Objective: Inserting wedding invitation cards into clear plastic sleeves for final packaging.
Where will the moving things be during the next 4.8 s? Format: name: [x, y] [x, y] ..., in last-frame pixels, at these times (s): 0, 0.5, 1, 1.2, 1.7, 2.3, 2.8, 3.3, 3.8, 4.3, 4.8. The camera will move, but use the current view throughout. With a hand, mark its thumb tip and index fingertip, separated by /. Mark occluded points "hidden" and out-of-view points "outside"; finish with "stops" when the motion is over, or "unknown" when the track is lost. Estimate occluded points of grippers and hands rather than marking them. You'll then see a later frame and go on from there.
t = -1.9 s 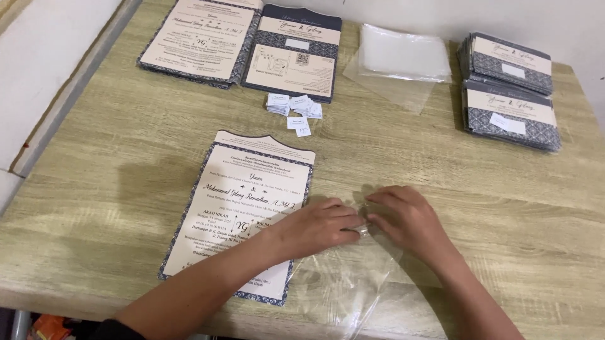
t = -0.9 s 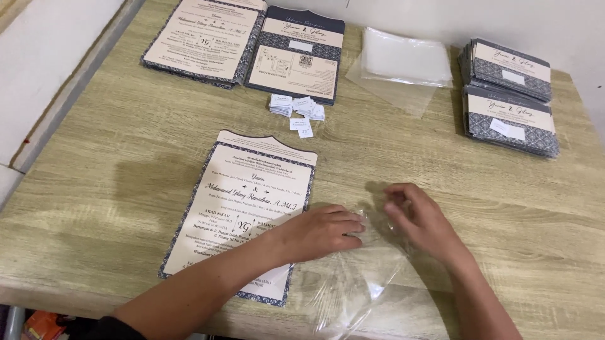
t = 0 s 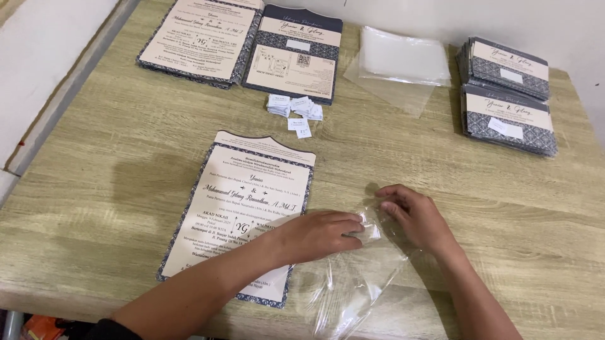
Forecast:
navy and cream invitation card: [241, 219] [241, 219] [241, 219] [241, 219] [241, 219] [266, 217] [307, 209] [325, 198] [325, 205] [332, 205] [331, 205]
clear plastic sleeve: [359, 266] [351, 265] [370, 251] [370, 230] [372, 204] [394, 190] [427, 192] stops
left hand: [345, 241]/[356, 243] [355, 242]/[359, 238] [348, 263]/[355, 239] [341, 238]/[350, 233] [336, 219]/[347, 218] [282, 240]/[288, 171] [318, 248]/[321, 201] [293, 204]/[291, 191] [297, 213]/[301, 193] [319, 242]/[312, 206] [295, 246]/[308, 206]
right hand: [383, 205]/[377, 195] [384, 209]/[382, 196] [407, 202]/[407, 192] [420, 193]/[418, 191] [373, 217]/[373, 198] [372, 224]/[371, 214] [345, 283]/[337, 232] [407, 213]/[375, 191] [371, 217]/[365, 201] [339, 234]/[351, 209] [369, 249]/[372, 194]

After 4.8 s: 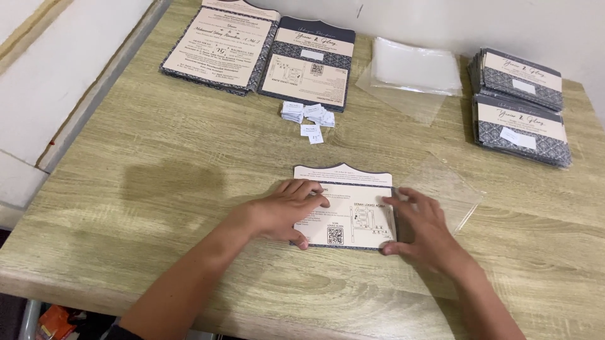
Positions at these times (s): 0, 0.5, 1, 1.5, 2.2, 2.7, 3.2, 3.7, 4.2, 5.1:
navy and cream invitation card: [342, 210] [334, 219] [331, 233] [337, 246] [344, 261] [337, 249] [339, 252] [345, 260] [345, 260] [353, 240]
left hand: [305, 249]/[320, 209] [316, 201]/[316, 166] [317, 208]/[312, 199] [329, 220]/[327, 209] [318, 219]/[304, 221] [309, 207]/[293, 208] [316, 212]/[305, 213] [336, 222]/[329, 221] [342, 227]/[334, 225] [343, 207]/[328, 211]
right hand: [379, 254]/[382, 200] [391, 236]/[403, 191] [372, 224]/[372, 208] [363, 221]/[367, 213] [380, 230]/[382, 233] [389, 227]/[383, 223] [388, 226]/[380, 218] [370, 231]/[368, 229] [369, 233]/[365, 231] [385, 219]/[382, 221]

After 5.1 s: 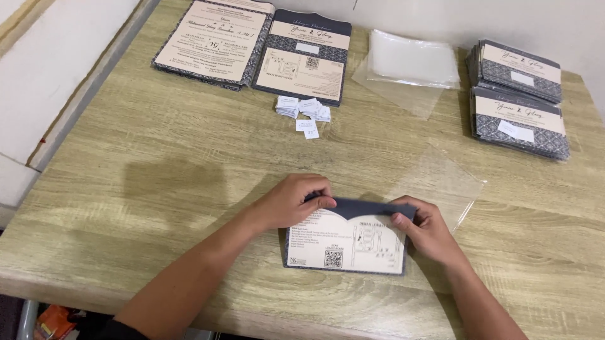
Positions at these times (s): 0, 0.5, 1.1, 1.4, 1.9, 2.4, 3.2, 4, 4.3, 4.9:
navy and cream invitation card: [348, 236] [378, 201] [392, 182] [409, 173] [425, 165] [400, 179] [412, 220] [425, 206] [420, 177] [395, 212]
clear plastic sleeve: [436, 189] [436, 189] [365, 236] [335, 224] [310, 216] [295, 217] [280, 202] [282, 194] [282, 193] [274, 194]
left hand: [337, 203]/[323, 206] [310, 164]/[313, 169] [354, 231]/[331, 221] [327, 219]/[325, 200] [332, 210]/[306, 204] [355, 245]/[343, 211] [341, 222]/[323, 190] [320, 206]/[338, 194] [326, 207]/[339, 202] [317, 207]/[327, 194]
right hand: [380, 214]/[377, 216] [419, 192]/[417, 202] [442, 189]/[435, 191] [460, 180]/[450, 178] [476, 183]/[475, 163] [452, 188]/[446, 186] [449, 198]/[448, 215] [469, 193]/[461, 202] [470, 190]/[469, 162] [442, 229]/[424, 234]

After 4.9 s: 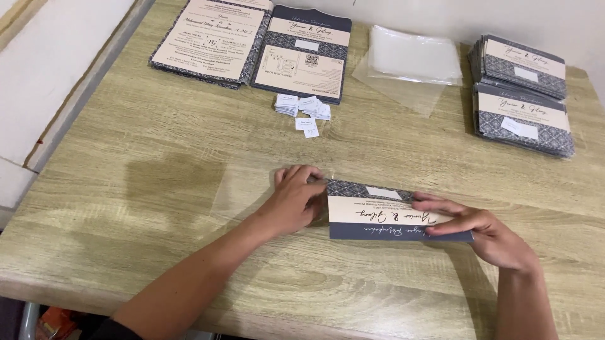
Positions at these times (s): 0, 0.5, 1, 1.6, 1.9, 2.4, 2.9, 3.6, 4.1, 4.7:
navy and cream invitation card: [397, 212] [391, 217] [404, 205] [447, 173] [433, 189] [431, 179] [431, 181] [396, 197] [398, 201] [399, 204]
clear plastic sleeve: [274, 194] [274, 196] [277, 192] [276, 191] [276, 190] [276, 177] [275, 175] [274, 176] [275, 177] [286, 175]
left hand: [318, 206]/[327, 194] [331, 205]/[333, 193] [332, 219]/[322, 194] [333, 220]/[332, 182] [330, 214]/[328, 193] [323, 212]/[329, 192] [328, 209]/[329, 185] [330, 208]/[326, 173] [330, 214]/[330, 177] [334, 223]/[337, 181]
right hand: [445, 229]/[426, 234] [439, 249]/[419, 227] [445, 213]/[460, 157] [487, 190]/[487, 167] [479, 194]/[471, 179] [477, 192]/[475, 178] [482, 187]/[476, 177] [445, 207]/[451, 166] [447, 202]/[438, 178] [448, 206]/[440, 182]

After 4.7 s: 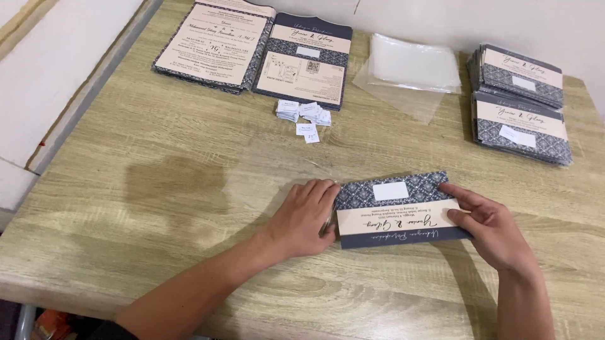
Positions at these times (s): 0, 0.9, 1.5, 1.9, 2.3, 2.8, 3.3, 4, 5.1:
navy and cream invitation card: [399, 210] [396, 201] [394, 200] [397, 199] [397, 199] [394, 198] [401, 197] [393, 198] [373, 199]
clear plastic sleeve: [286, 179] [285, 182] [284, 182] [285, 184] [283, 187] [281, 190] [286, 189] [281, 180] [257, 173]
left hand: [334, 228]/[338, 187] [334, 233]/[339, 187] [347, 237]/[339, 189] [349, 244]/[342, 190] [351, 243]/[340, 192] [350, 240]/[340, 192] [349, 245]/[344, 193] [333, 227]/[339, 205] [326, 198]/[339, 193]
right hand: [447, 213]/[440, 188] [446, 208]/[444, 181] [444, 206]/[441, 180] [446, 206]/[444, 179] [444, 207]/[443, 179] [442, 208]/[441, 179] [449, 205]/[446, 178] [439, 207]/[437, 182] [417, 238]/[410, 191]

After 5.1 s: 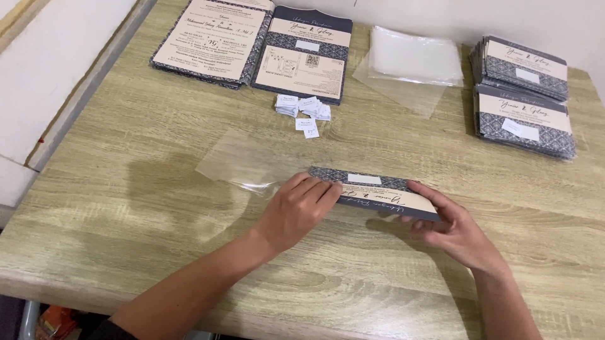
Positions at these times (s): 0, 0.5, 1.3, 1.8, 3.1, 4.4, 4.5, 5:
navy and cream invitation card: [372, 194] [386, 181] [344, 246] [345, 250] [347, 248] [342, 250] stops
clear plastic sleeve: [255, 168] [281, 148] [278, 164] [284, 164] [290, 164] stops
left hand: [325, 193]/[338, 187] [337, 199]/[342, 196] [318, 202]/[327, 193] [327, 195]/[334, 190] [319, 187]/[325, 202] [307, 203]/[301, 201] [300, 210]/[289, 207] [300, 206]/[297, 204]
right hand: [417, 232]/[410, 185] [426, 202]/[424, 226] [388, 236]/[379, 224] [353, 245]/[348, 219] [351, 245]/[347, 220] [349, 239]/[347, 218] [350, 234]/[347, 218] [329, 206]/[330, 205]

